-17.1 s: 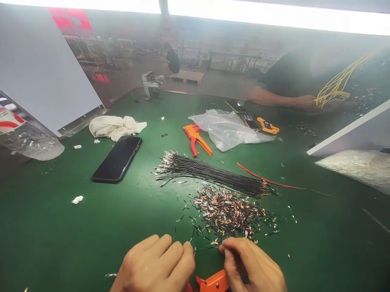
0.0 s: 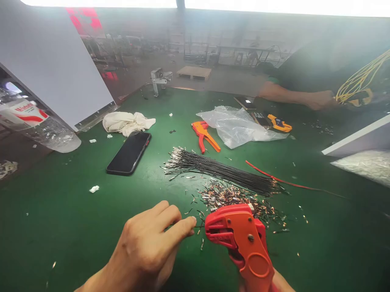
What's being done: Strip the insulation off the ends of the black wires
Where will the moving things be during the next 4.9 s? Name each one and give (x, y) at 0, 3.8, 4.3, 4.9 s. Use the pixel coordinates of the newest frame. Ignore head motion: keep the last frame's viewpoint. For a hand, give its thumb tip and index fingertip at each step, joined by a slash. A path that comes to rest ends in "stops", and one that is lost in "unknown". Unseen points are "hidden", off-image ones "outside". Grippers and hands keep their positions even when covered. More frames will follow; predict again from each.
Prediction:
red and orange wire stripper: hidden (249, 254) (249, 239) (288, 216)
thin black wire: (200, 227) (202, 230) (200, 222) (216, 244)
left hand: (176, 224)/(194, 224) (180, 231)/(198, 228) (181, 221)/(194, 220) (193, 243)/(205, 237)

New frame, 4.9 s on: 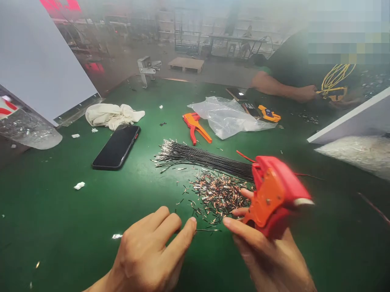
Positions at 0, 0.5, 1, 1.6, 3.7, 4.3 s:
red and orange wire stripper: (272, 199) (239, 205) (268, 189) (247, 207) (220, 219) (217, 223)
thin black wire: (205, 230) (206, 231) (207, 231) hidden (194, 231) (194, 239)
left hand: (182, 231)/(194, 224) (194, 246)/(205, 246) (186, 238)/(198, 232) (191, 236)/(197, 238) (179, 234)/(183, 255) (178, 240)/(176, 272)
right hand: (237, 227)/(234, 207) (226, 244)/(213, 236) (242, 217)/(233, 210) (226, 230)/(231, 203) (225, 273)/(202, 243) (217, 266)/(202, 260)

